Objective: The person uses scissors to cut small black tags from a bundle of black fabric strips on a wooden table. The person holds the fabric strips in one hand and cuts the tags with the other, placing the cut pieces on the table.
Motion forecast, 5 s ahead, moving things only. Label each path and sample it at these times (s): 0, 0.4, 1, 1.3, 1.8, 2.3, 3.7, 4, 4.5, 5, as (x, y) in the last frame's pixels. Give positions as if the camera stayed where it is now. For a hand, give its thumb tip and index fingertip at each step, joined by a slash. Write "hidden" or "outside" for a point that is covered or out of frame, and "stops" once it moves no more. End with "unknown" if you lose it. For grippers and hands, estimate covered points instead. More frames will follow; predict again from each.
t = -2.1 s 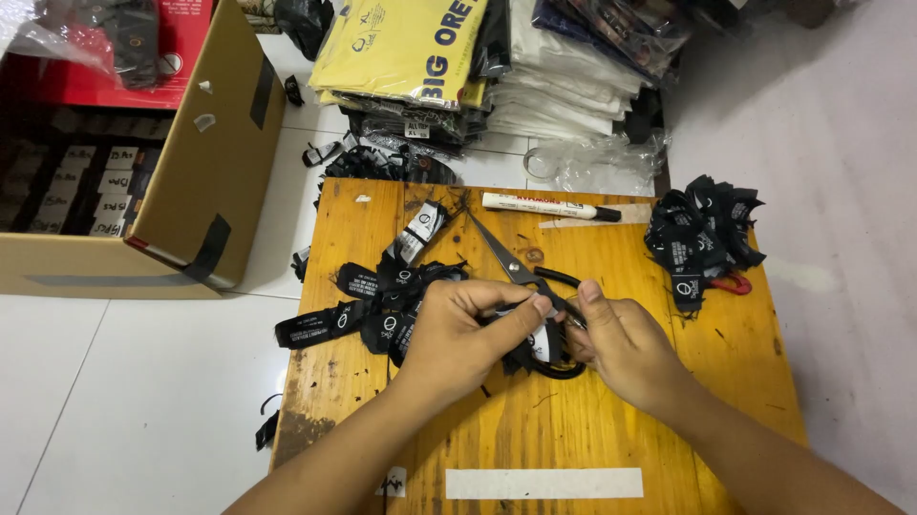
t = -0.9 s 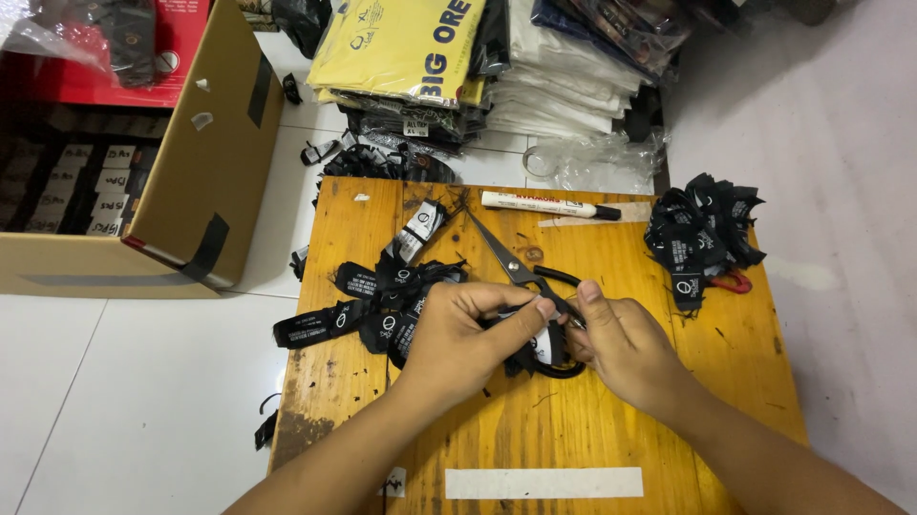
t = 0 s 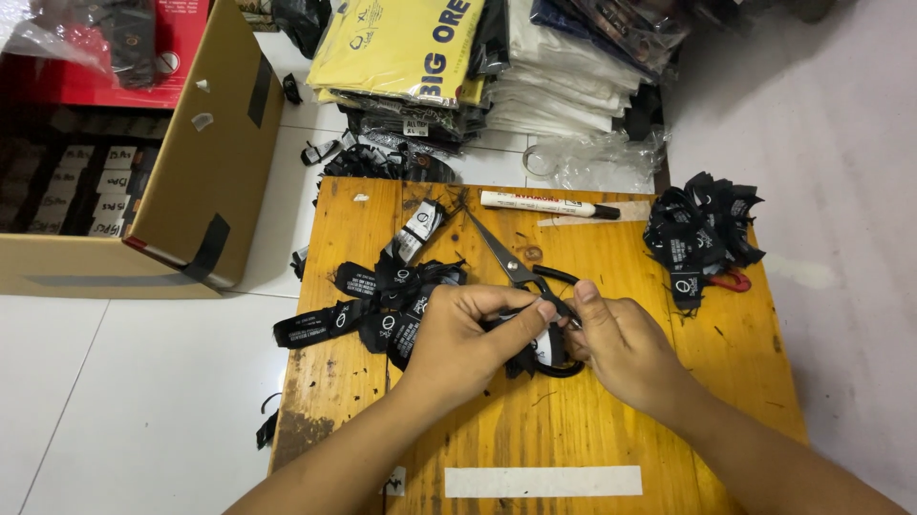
small black thread snips: (570, 319) (570, 318) (572, 318) (572, 318) (572, 316) (571, 317) (571, 319) (572, 319) (576, 314) (626, 316)
right hand: (587, 279)/(594, 365) (586, 279)/(592, 365) (586, 279)/(590, 366) (583, 281)/(589, 368) (585, 281)/(588, 367) (584, 281)/(589, 367) (584, 281)/(593, 362) (583, 281)/(595, 364) (594, 272)/(584, 356) (557, 313)/(565, 295)

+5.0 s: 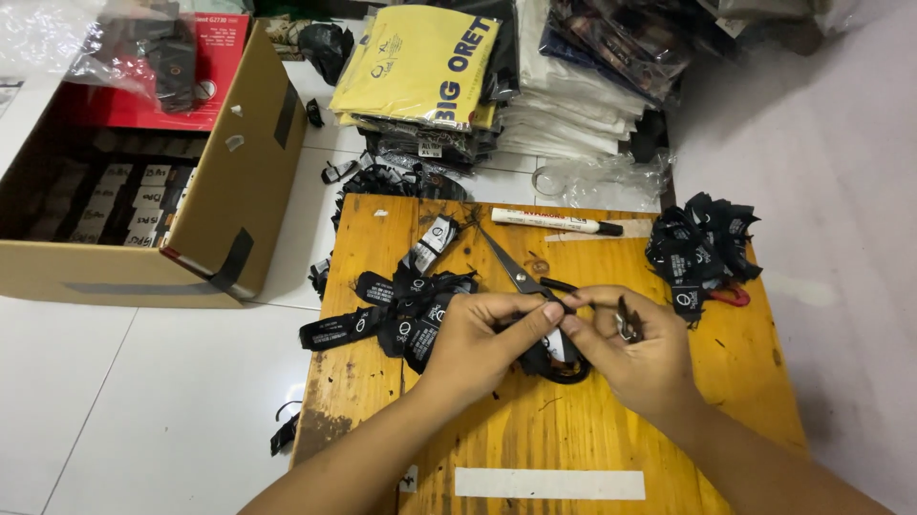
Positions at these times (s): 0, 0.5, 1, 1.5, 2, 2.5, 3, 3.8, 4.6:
small black thread snips: (626, 322) (642, 339) (636, 356) (643, 336) (648, 340) (635, 322) (637, 306) (613, 312) (569, 327)
black fabric strip with white logo tag: (555, 335) (565, 316) (557, 317) (563, 323) (559, 325) (561, 332) (552, 329) (544, 336) (546, 337)
left hand: (566, 305)/(571, 302) (540, 306)/(550, 278) (546, 319)/(550, 286) (552, 318)/(554, 283) (529, 338)/(570, 291) (567, 329)/(574, 338) (556, 320)/(566, 337) (553, 331)/(568, 327) (556, 323)/(564, 327)
right hand: (562, 319)/(570, 303) (587, 321)/(594, 312) (579, 330)/(587, 324) (580, 328)/(587, 308) (581, 331)/(589, 317) (580, 327)/(576, 314) (602, 299)/(583, 304) (639, 279)/(575, 322) (584, 301)/(576, 368)

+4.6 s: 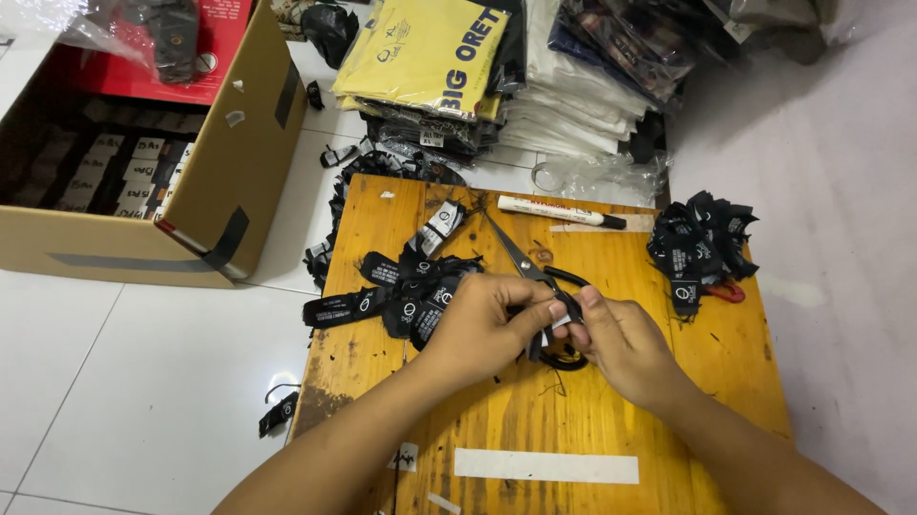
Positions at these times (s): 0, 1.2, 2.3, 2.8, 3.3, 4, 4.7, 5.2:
small black thread snips: (576, 313) (589, 309) (629, 304) (630, 306) (646, 307) (663, 304) (653, 302) (647, 306)
black fabric strip with white logo tag: (556, 320) (553, 312) (561, 293) (562, 294) (568, 303) (569, 313) stops
left hand: (567, 307)/(574, 311) (565, 300)/(573, 296) (544, 278)/(562, 276) (567, 291)/(565, 284) (569, 306)/(561, 300) (571, 314)/(561, 309) (574, 324)/(565, 321) (572, 325)/(563, 323)
right hand: (592, 288)/(581, 355) (608, 276)/(591, 343) (575, 313)/(577, 289) (572, 306)/(576, 289) (577, 311)/(589, 286) (605, 293)/(603, 276) (602, 285)/(599, 280) (584, 304)/(590, 293)

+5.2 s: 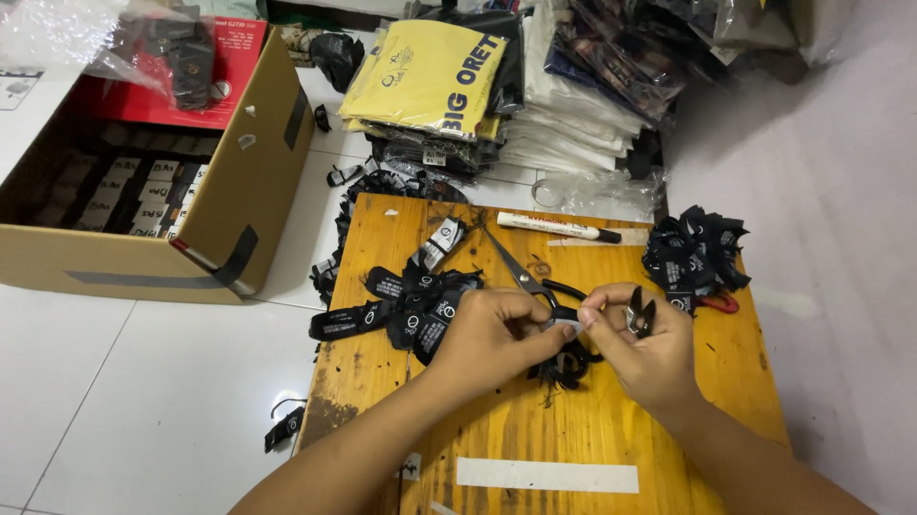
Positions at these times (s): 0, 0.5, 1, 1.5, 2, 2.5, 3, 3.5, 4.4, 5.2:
small black thread snips: (639, 315) (640, 314) (627, 317) (628, 312) (685, 279) (652, 309) (795, 256) (753, 253) (617, 318) (617, 309)
black fabric strip with white logo tag: (565, 329) (571, 338) (560, 336) (559, 336) (548, 303) (552, 304) (731, 227) (693, 245) (704, 251) (704, 251)
black fabric strip with white logo tag: hidden hidden hidden hidden hidden hidden hidden hidden (512, 266) (528, 325)
left hand: (567, 334)/(558, 332) (565, 344)/(559, 340) (568, 338)/(560, 335) (565, 343)/(553, 341) (548, 315)/(549, 307) (562, 309)/(560, 286) (512, 258)/(519, 244) (435, 231)/(440, 227) (515, 274)/(516, 278) (548, 325)/(569, 313)
right hand: (579, 314)/(584, 304) (592, 298)/(589, 297) (569, 328)/(570, 309) (577, 309)/(575, 302) (653, 264)/(646, 260) (578, 313)/(591, 290) (742, 229)/(741, 237) (714, 234)/(718, 255) (565, 302)/(560, 294) (548, 311)/(560, 289)

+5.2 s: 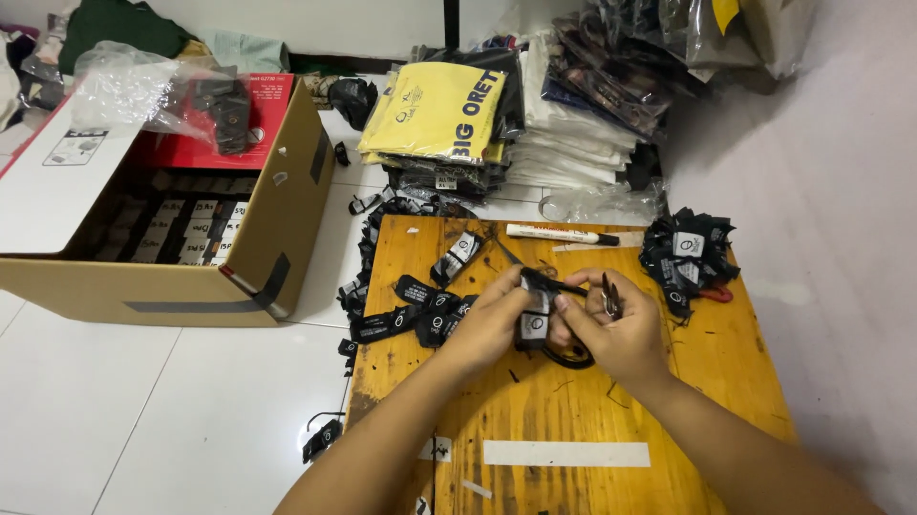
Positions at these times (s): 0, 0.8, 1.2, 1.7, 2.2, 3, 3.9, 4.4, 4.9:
black fabric strip with white logo tag: (534, 315) (548, 305) (546, 312) (549, 301) (547, 301) (543, 294) (544, 300) (549, 304) (551, 305)
left hand: (550, 311)/(568, 301) (540, 276)/(560, 281) (553, 288)/(566, 295) (549, 308)/(555, 311) (551, 308)/(556, 302) (544, 290)/(545, 287) (546, 297)/(548, 298) (550, 303)/(551, 304) (553, 304)/(554, 305)
right hand: (551, 304)/(560, 284) (568, 290)/(568, 284) (571, 290)/(571, 287) (575, 290)/(562, 287) (570, 288)/(561, 288) (565, 300)/(561, 294) (574, 286)/(565, 285) (560, 295)/(556, 292) (566, 281)/(561, 283)

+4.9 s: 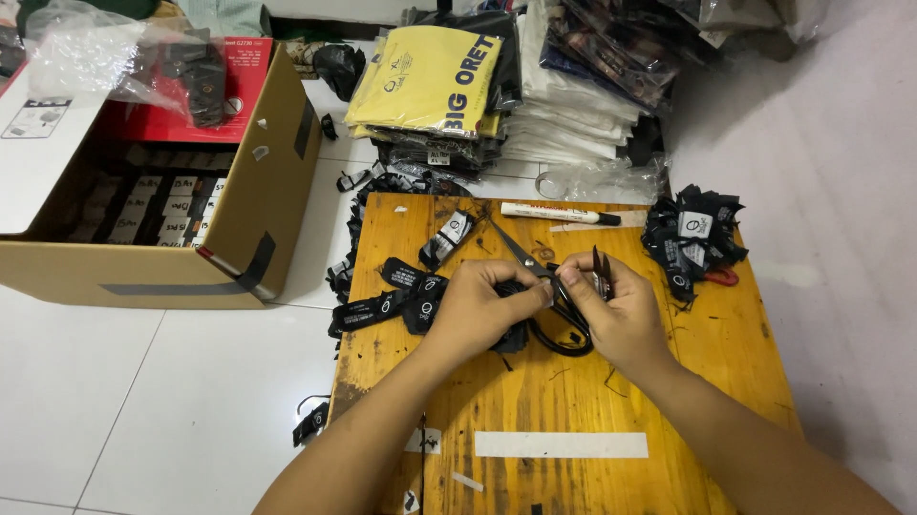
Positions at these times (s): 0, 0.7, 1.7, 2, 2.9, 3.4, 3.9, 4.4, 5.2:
small black thread snips: (602, 276) (585, 284) (568, 289) (568, 288) (603, 276) (597, 275) (562, 303) stops
black fabric strip with white logo tag: (547, 290) (535, 271) (549, 282) (549, 281) (545, 275) (536, 277) (519, 266) (521, 270) (528, 271)
left hand: (549, 290)/(550, 291) (542, 268)/(543, 262) (554, 279)/(556, 271) (555, 278)/(556, 272) (549, 276)/(551, 271) (546, 285)/(540, 281) (528, 272)/(526, 269) (538, 278)/(531, 272) (546, 279)/(541, 273)
right hand: (564, 265)/(559, 267) (606, 253)/(563, 305) (585, 260)/(565, 321) (583, 261)/(571, 326) (563, 275)/(561, 264) (563, 286)/(556, 281) (571, 281)/(548, 313) (568, 283)/(552, 322) (572, 282)/(554, 324)

